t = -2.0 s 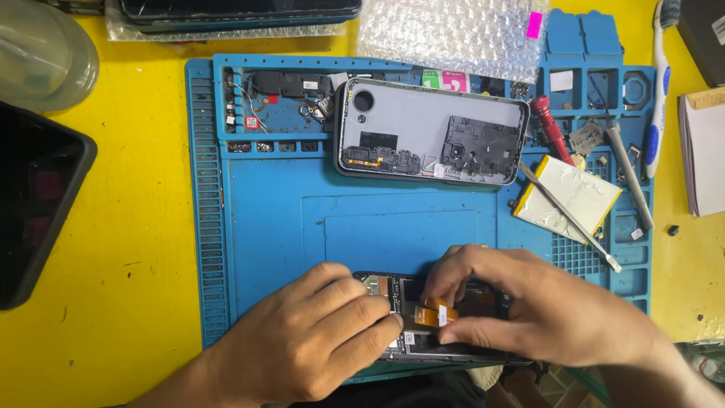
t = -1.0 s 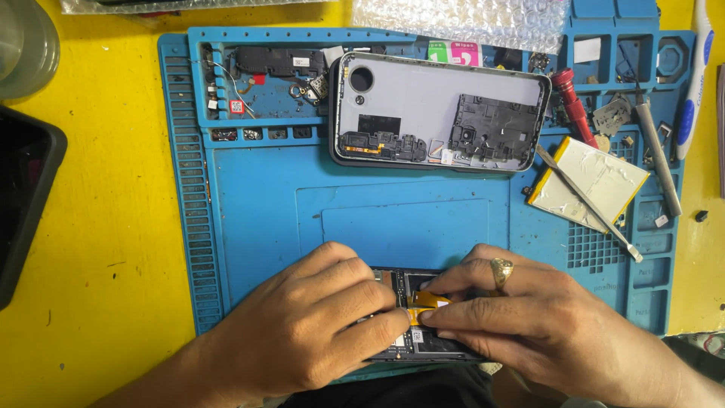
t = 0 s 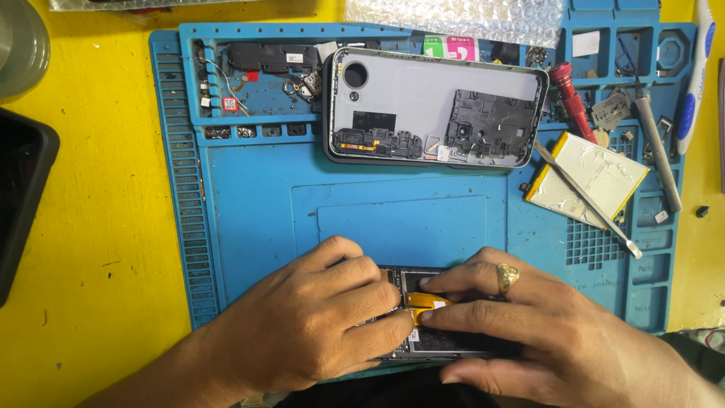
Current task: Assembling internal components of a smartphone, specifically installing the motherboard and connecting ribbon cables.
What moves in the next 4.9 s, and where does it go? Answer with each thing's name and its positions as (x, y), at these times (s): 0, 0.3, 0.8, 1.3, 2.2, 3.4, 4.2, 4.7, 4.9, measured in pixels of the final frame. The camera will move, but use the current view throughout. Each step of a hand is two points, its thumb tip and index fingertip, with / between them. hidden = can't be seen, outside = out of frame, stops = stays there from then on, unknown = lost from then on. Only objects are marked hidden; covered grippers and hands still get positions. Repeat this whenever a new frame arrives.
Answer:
opened black smartphone with orange ribbon cables: (428, 314) (430, 313) (429, 312) (427, 312) (431, 312) (478, 236) (515, 208) (505, 237) (507, 240)
left hand: (407, 314)/(399, 322) (410, 307)/(396, 314) (393, 299)/(391, 300) (396, 288)/(389, 298) (401, 303)/(395, 303) (490, 202)/(504, 178) (473, 242)/(531, 219) (476, 294)/(545, 264) (479, 306)/(539, 260)
right hand: (450, 381)/(422, 321) (450, 379)/(421, 318) (447, 376)/(414, 297) (440, 370)/(413, 297) (447, 378)/(416, 297) (533, 164)/(541, 144) (613, 111)/(605, 101) (588, 121)/(556, 103) (579, 124)/(554, 105)

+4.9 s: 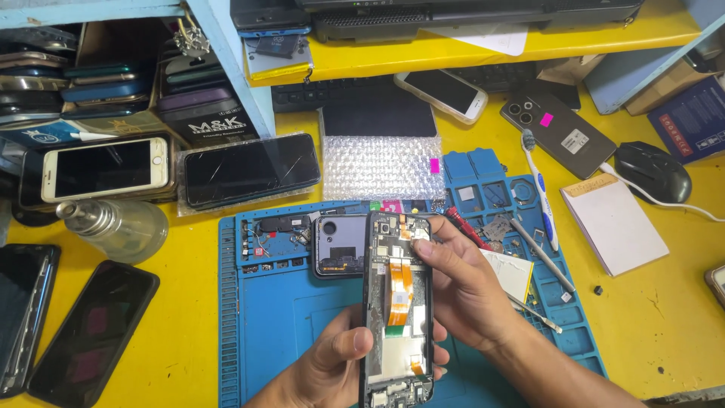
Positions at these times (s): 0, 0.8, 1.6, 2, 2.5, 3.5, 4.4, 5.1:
opened black smartphone with orange ribbon cables: (399, 309) (312, 279) (408, 343) (402, 339) (395, 341) (393, 345) (381, 332) (377, 327)
left hand: (368, 337)/(430, 324) (366, 335)/(364, 246) (384, 334)/(402, 313) (386, 333)/(392, 327) (379, 321)/(384, 328) outside/(378, 323) (398, 403)/(381, 320) (392, 396)/(383, 314)
right hand: (421, 246)/(418, 237) (394, 299)/(360, 292) (428, 311)/(427, 305) (418, 325)/(414, 316) (418, 311)/(429, 266) (399, 326)/(417, 305) (386, 374)/(393, 346) (382, 365)/(396, 351)

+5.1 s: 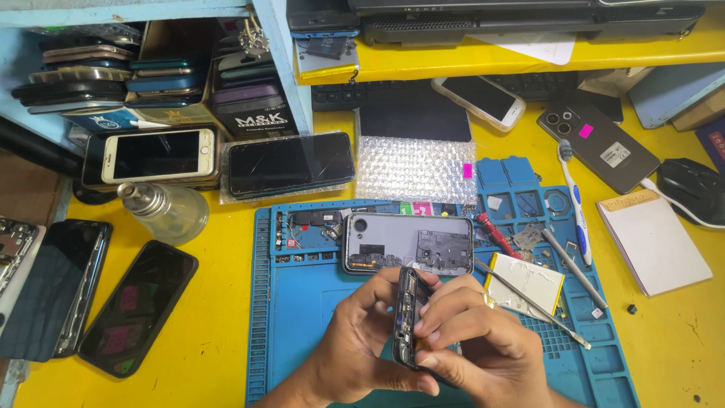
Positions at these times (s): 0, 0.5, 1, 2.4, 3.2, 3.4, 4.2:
opened black smartphone with orange ribbon cables: (415, 322) (420, 318) (422, 323) (422, 319) (427, 353) (408, 339) (424, 301)
left hand: (428, 389)/(420, 310) (431, 387)/(411, 318) (427, 386)/(406, 310) (428, 378)/(416, 266) (402, 353)/(438, 316) (374, 317)/(440, 284) (384, 292)/(371, 265)
right hand: (418, 359)/(432, 347) (421, 359)/(427, 338) (424, 357)/(426, 335) (426, 343)/(427, 324) (450, 316)/(430, 285) (440, 299)/(432, 284) (449, 307)/(466, 309)

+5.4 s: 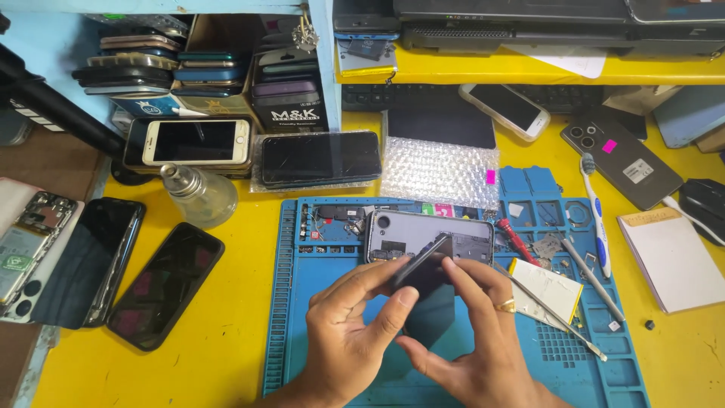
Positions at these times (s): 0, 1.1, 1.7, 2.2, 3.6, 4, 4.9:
opened black smartphone with orange ribbon cables: (428, 289) (440, 336) (443, 340) (453, 313) (453, 298) (448, 293) (459, 296)
left hand: (409, 294)/(405, 260) (448, 402)/(459, 278) (429, 407)/(456, 281) (428, 342)/(437, 269) (392, 304)/(400, 263) (388, 297)/(391, 255) (445, 367)/(479, 364)
right hand: (402, 339)/(449, 263) (420, 399)/(445, 328) (422, 380)/(451, 328) (457, 335)/(448, 312) (536, 326)/(543, 261) (540, 306)/(525, 285) (470, 312)/(465, 259)

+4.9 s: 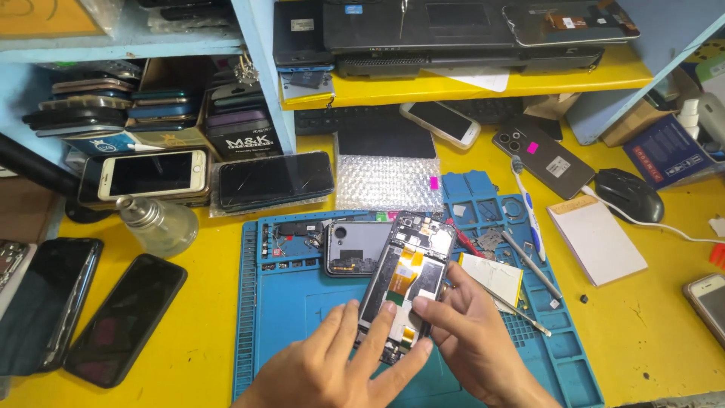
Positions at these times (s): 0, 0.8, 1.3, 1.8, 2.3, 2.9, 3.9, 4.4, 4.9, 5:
opened black smartphone with orange ribbon cables: (404, 287) (409, 297) (405, 310) (405, 311) (406, 310) (404, 311) (407, 311) stops
left hand: (396, 352)/(423, 343) (391, 357)/(395, 325) (396, 336)/(401, 297) (397, 334)/(406, 305) (397, 330)/(406, 306) (386, 334)/(406, 298) (388, 338)/(366, 275) (386, 335)/(386, 322) (390, 330)/(385, 319) (392, 329)/(386, 320)
right hand: (415, 300)/(411, 255) (413, 315)/(410, 264) (410, 332)/(405, 276) (408, 333)/(405, 278) (411, 333)/(408, 279) (410, 332)/(407, 278) (413, 331)/(409, 279) (413, 334)/(408, 285) (417, 335)/(414, 281) (417, 336)/(414, 280)

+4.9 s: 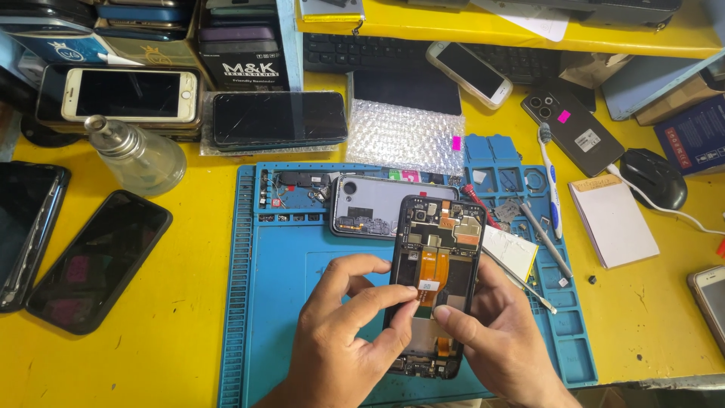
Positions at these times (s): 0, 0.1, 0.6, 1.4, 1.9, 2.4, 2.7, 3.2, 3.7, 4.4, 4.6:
left hand: (411, 301)/(407, 289) (412, 299)/(408, 290) (417, 299)/(386, 258) (419, 275)/(425, 266) (419, 266)/(421, 273) (418, 265)/(413, 276) (416, 268)/(412, 277) (417, 271)/(413, 279) (415, 272)/(413, 279) (413, 272)/(405, 287) (412, 272)/(401, 290)
right hand: (439, 308)/(435, 249) (439, 309)/(436, 248) (441, 311)/(445, 254) (433, 318)/(442, 257) (434, 318)/(444, 254) (429, 311)/(432, 257) (430, 313)/(431, 264) (434, 318)/(436, 268) (410, 321)/(427, 269) (417, 301)/(420, 272) (417, 298)/(418, 272)

